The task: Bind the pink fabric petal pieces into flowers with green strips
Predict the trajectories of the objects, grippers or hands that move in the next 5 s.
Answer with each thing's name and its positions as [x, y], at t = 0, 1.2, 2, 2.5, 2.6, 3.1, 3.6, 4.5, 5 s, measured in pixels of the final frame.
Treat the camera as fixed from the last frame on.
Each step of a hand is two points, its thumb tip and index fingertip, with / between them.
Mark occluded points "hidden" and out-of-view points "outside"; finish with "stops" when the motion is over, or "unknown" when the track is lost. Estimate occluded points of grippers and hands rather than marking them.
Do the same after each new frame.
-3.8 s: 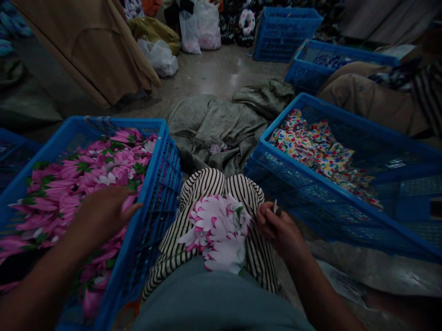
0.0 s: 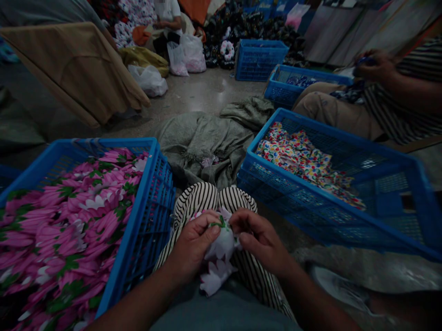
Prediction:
pink and white fabric flower with green base: [221, 238] [223, 234] [226, 235] [228, 235] [229, 236] [229, 239] [227, 235] [224, 235] [218, 229]
left hand: [219, 226]/[222, 234] [219, 229]/[223, 234] [220, 228]/[225, 233] [222, 229]/[227, 235] [224, 230]/[229, 237] [225, 231]/[230, 239] [225, 231]/[229, 231] [209, 203]/[216, 213] [213, 211]/[212, 213]
right hand: [237, 233]/[231, 232] [241, 229]/[234, 235] [236, 232]/[234, 243] [246, 225]/[236, 232] [242, 228]/[235, 234] [238, 229]/[236, 241] [248, 208]/[249, 215] [232, 221]/[231, 220] [256, 205]/[249, 210]

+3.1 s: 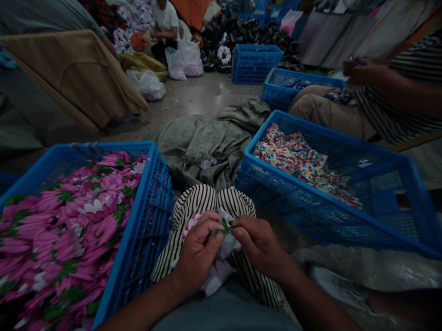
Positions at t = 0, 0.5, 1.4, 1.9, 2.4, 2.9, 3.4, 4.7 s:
pink and white fabric flower with green base: [226, 238] [224, 235] [221, 235] [216, 230] [222, 229] [222, 231] [223, 232] [228, 229]
small metal thread snips: hidden hidden [242, 213] hidden hidden hidden [255, 206] hidden
left hand: [222, 231]/[227, 238] [222, 231]/[226, 231] [206, 204]/[213, 213] [210, 211]/[210, 214] [209, 214]/[210, 212] [210, 217]/[212, 215] [214, 214]/[218, 223] [225, 219]/[227, 232]
right hand: [235, 229]/[233, 241] [244, 208]/[246, 215] [229, 221]/[228, 221] [252, 205]/[246, 210] [240, 217]/[231, 215] [239, 220]/[231, 220] [250, 209]/[240, 211] [236, 212]/[236, 224]

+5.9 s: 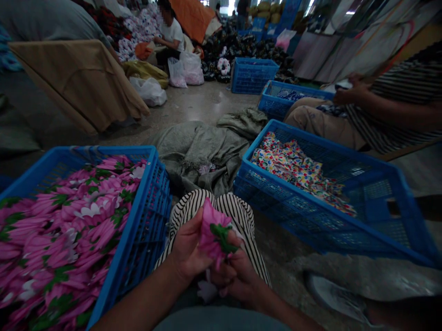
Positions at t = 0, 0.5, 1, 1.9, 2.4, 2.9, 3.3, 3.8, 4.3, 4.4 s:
pink and white fabric flower with green base: hidden hidden hidden [219, 236] [224, 236] [218, 269] [217, 257] [214, 251] [223, 261] [224, 261]
small metal thread snips: hidden [317, 153] [271, 225] [245, 236] [246, 242] [248, 250] [240, 253] [243, 238] [237, 247] [241, 243]
right hand: [227, 232]/[228, 253] [310, 150]/[296, 162] [262, 217]/[260, 224] [230, 235]/[233, 239] [233, 234]/[234, 240] [230, 252]/[232, 254] [221, 256]/[226, 267] [241, 240]/[232, 247] [233, 244]/[228, 253] [227, 245]/[229, 250]

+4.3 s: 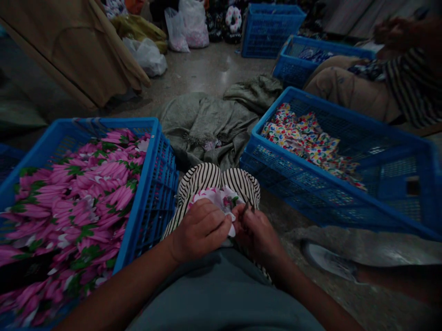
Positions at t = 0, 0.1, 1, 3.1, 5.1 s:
small metal thread snips: [244, 212] [248, 209] [255, 201] hidden hidden
left hand: [225, 224]/[232, 224] [226, 227]/[234, 226] [225, 198]/[222, 204] unknown
right hand: [241, 209]/[234, 218] [235, 210]/[235, 215] [245, 203]/[244, 211] unknown

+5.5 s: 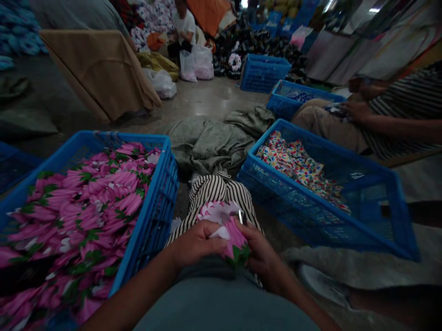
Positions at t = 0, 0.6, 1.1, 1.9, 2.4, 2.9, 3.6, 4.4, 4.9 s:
pink and white fabric flower with green base: hidden hidden [231, 227] [223, 219] [225, 227] [225, 221] [225, 218] [224, 220] [223, 221]
small metal thread snips: [241, 218] [261, 220] [252, 233] [246, 220] [239, 218] [243, 220] [243, 223] [243, 227] [258, 224]
right hand: [232, 219]/[232, 230] [245, 221]/[249, 230] [241, 234]/[241, 232] [247, 226]/[239, 221] [238, 222]/[231, 217] [238, 219]/[236, 219] [248, 217]/[245, 220] [237, 230]/[236, 222] [247, 221]/[247, 222]

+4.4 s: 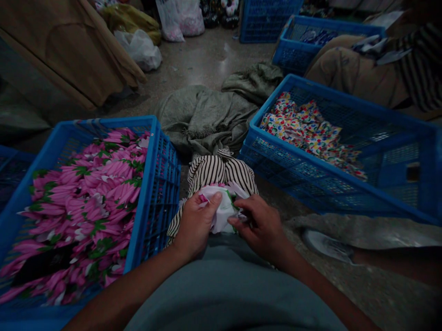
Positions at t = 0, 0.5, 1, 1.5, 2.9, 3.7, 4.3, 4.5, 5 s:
pink and white fabric flower with green base: [220, 209] [218, 211] [217, 210] [218, 211] [219, 212] [220, 213] [221, 213] [222, 213] [231, 207]
small metal thread snips: [242, 215] [260, 210] [249, 212] [239, 215] [240, 213] [240, 212] [240, 213] [240, 213] [261, 202]
left hand: [221, 195]/[222, 191] [223, 194]/[222, 192] [224, 194]/[224, 194] [224, 193]/[227, 198] [226, 193]/[229, 194] [227, 193]/[228, 195] [230, 195]/[230, 194] [228, 195]/[230, 196] [226, 196]/[225, 189]
right hand: [235, 219]/[234, 211] [247, 207]/[247, 210] [251, 201]/[250, 209] [234, 219]/[232, 214] [236, 218]/[235, 209] [235, 218]/[234, 208] [237, 219]/[234, 203] [237, 218]/[234, 204] [240, 204]/[245, 210]

